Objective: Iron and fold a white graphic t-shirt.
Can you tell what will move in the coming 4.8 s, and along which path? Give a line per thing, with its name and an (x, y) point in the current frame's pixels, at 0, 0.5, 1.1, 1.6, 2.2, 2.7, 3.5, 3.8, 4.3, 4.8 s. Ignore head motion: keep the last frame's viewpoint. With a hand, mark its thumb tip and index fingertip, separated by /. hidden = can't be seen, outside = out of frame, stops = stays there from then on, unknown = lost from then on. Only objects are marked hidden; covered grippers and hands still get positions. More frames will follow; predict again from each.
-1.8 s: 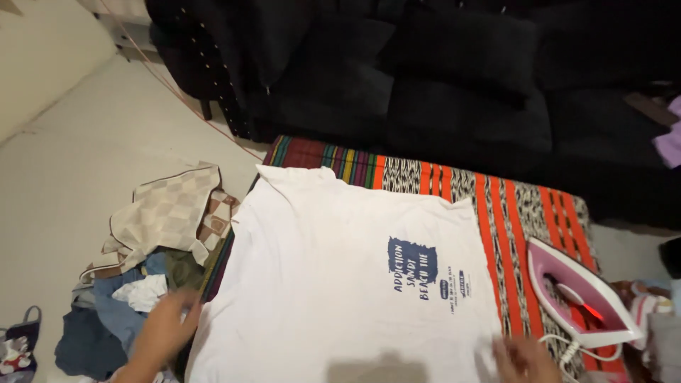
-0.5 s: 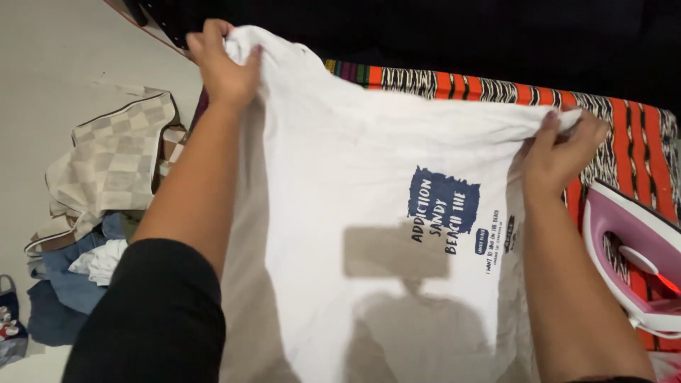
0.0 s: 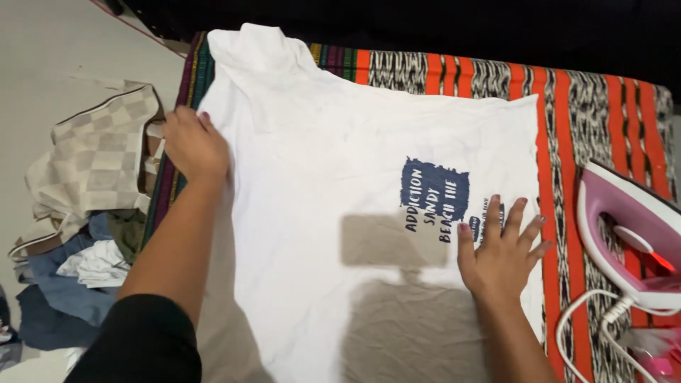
white graphic t-shirt: (367, 234) (350, 236) (344, 224) (344, 230) (344, 230) (343, 233) (335, 229) (342, 225) (339, 227) (351, 236)
pink and white iron: (633, 239) (633, 239) (633, 239) (633, 239) (627, 230) (616, 204) (384, 267) (354, 323) (300, 298) (269, 250)
left hand: (209, 119)/(194, 118) (182, 124)/(179, 127) (197, 179)/(180, 180) (233, 266)/(222, 239) (197, 301)/(180, 270) (160, 296)/(154, 295) (154, 298)/(146, 302) stops
right hand: (463, 226)/(500, 199) (472, 232)/(527, 206) (479, 266)/(516, 238) (473, 264)/(513, 237) (575, 250)/(580, 239) (622, 206)/(651, 202) (325, 278)/(375, 272) (287, 360)/(338, 333) (223, 336)/(285, 308) (215, 266)/(255, 249)

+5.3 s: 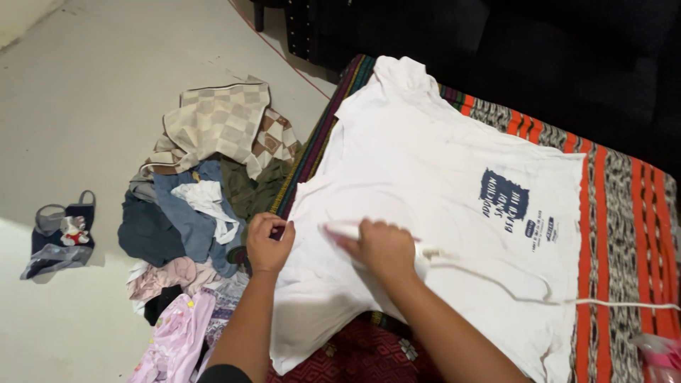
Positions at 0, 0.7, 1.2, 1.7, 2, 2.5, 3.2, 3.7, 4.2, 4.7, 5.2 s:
pink and white iron: (372, 245) (477, 321) (402, 288) (565, 345) (532, 342) (559, 304) (486, 280) (450, 206) (419, 236) (405, 276) (541, 342)
right hand: (336, 242)/(368, 239) (441, 324)/(466, 306) (363, 296)/(389, 285) (528, 336)/(564, 328) (487, 341)/(513, 325) (518, 284)/(562, 298) (452, 284)/(486, 274) (424, 197)/(455, 199) (391, 231)/(422, 230) (373, 284)/(406, 272) (505, 329)/(546, 337)

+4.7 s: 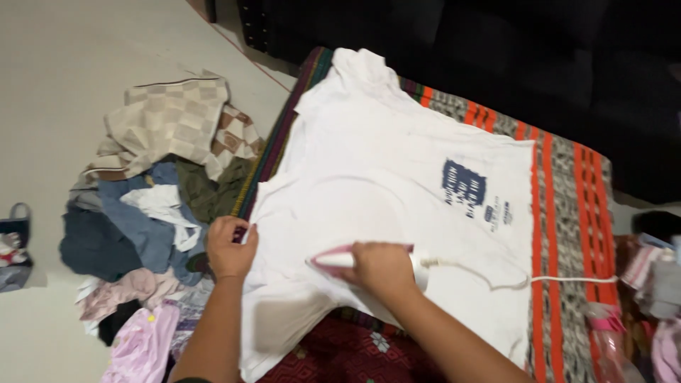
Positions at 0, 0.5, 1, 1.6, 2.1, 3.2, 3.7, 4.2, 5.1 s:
white graphic t-shirt: (388, 207) (384, 206) (383, 205) (384, 210) (391, 206) (391, 205) (402, 213) (387, 208) (403, 215)
pink and white iron: (364, 266) (493, 315) (527, 267) (586, 221) (593, 238) (597, 248) stops
left hand: (254, 227)/(245, 228) (252, 228)/(245, 232) (252, 232)/(244, 237) (249, 228)/(240, 230) (253, 229)/(243, 230) (237, 317)/(230, 335) (205, 317)/(197, 312) (209, 333)/(183, 320) (228, 334)/(223, 320)
right hand: (334, 277)/(366, 263) (460, 307)/(496, 310) (505, 245)/(534, 263) (562, 220)/(576, 226) (548, 258)/(565, 236) (517, 359)/(523, 360) (542, 355)/(539, 352) (534, 363)/(536, 362) (531, 366)/(538, 359)

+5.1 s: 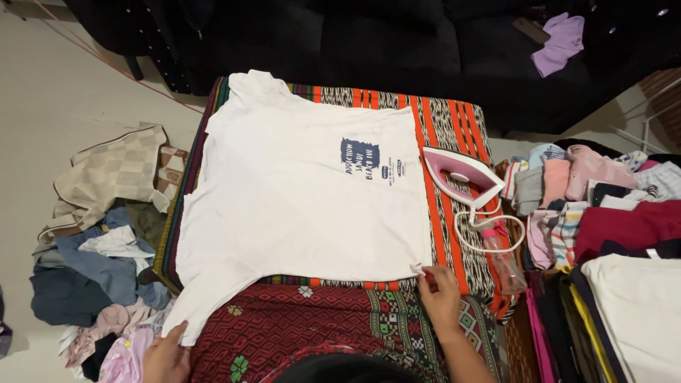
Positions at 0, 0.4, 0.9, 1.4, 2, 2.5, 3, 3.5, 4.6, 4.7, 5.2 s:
white graphic t-shirt: (304, 187) (303, 188) (304, 186) (301, 191) (317, 170) (315, 165) (319, 163) (316, 165) (315, 156) stops
left hand: (182, 325)/(177, 316) (180, 327)/(177, 319) (181, 325)/(183, 307) (167, 304)/(157, 300) (202, 134)/(186, 126) (207, 196)/(197, 196) (260, 177)/(265, 174) (283, 177)/(281, 174) (208, 190)/(205, 183) (209, 178)/(205, 178) (194, 172)/(184, 180)
right hand: (421, 276)/(425, 269) (421, 276)/(425, 272) (436, 280)/(440, 275) (426, 277)/(437, 264) (424, 187)/(423, 191) (413, 202)/(427, 189) (409, 190)/(405, 176) (410, 185)/(411, 186) (408, 212)/(425, 216) (409, 207)/(420, 211) (427, 214)/(430, 219)

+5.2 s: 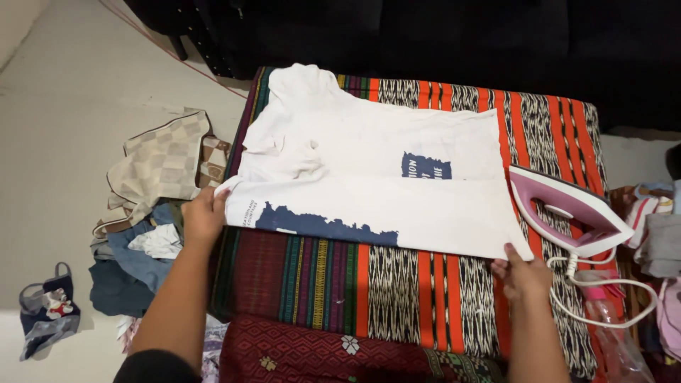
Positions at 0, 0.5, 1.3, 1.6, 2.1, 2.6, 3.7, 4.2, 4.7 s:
white graphic t-shirt: (368, 173) (372, 233) (373, 221) (379, 218) (374, 224) (370, 222) (367, 229) (358, 233) (358, 233)
left hand: (225, 192)/(216, 200) (219, 273)/(215, 273) (241, 193)/(238, 191) (234, 155)/(237, 153) (223, 182)/(225, 171) (222, 318)/(231, 307) (220, 272)/(215, 263) (266, 261)/(267, 242) (298, 234)/(297, 214)
right hand: (507, 245)/(509, 250) (517, 310)/(522, 306) (298, 200)/(310, 216) (306, 181)/(313, 175) (298, 195)/(301, 188) (319, 283)/(311, 277) (269, 293)/(257, 260) (378, 273)/(388, 243) (475, 250)/(490, 227)

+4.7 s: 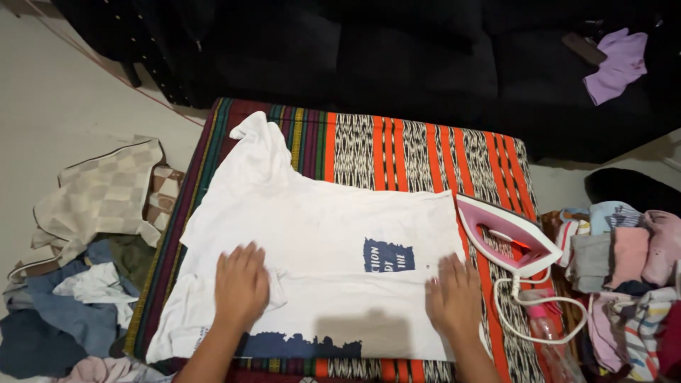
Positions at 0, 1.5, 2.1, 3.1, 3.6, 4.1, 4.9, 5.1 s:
white graphic t-shirt: (325, 266) (328, 268) (330, 269) (318, 257) (336, 256) (336, 257) (337, 272) (322, 272)
pink and white iron: (504, 236) (504, 236) (436, 209) (276, 206) (248, 204) (245, 202) (321, 221) (399, 218)
left hand: (262, 270)/(260, 250) (197, 222)/(182, 220) (188, 221)/(182, 220) (182, 228)/(166, 218) (181, 226)/(166, 216) (180, 230)/(151, 214) (190, 231)/(161, 217) (188, 233)/(159, 217)
right hand: (432, 280)/(444, 257) (471, 247)/(480, 234) (386, 209)/(415, 195) (233, 208)/(259, 193) (207, 207)/(230, 193) (204, 203)/(228, 190) (284, 231)/(304, 211) (359, 221)/(389, 209)

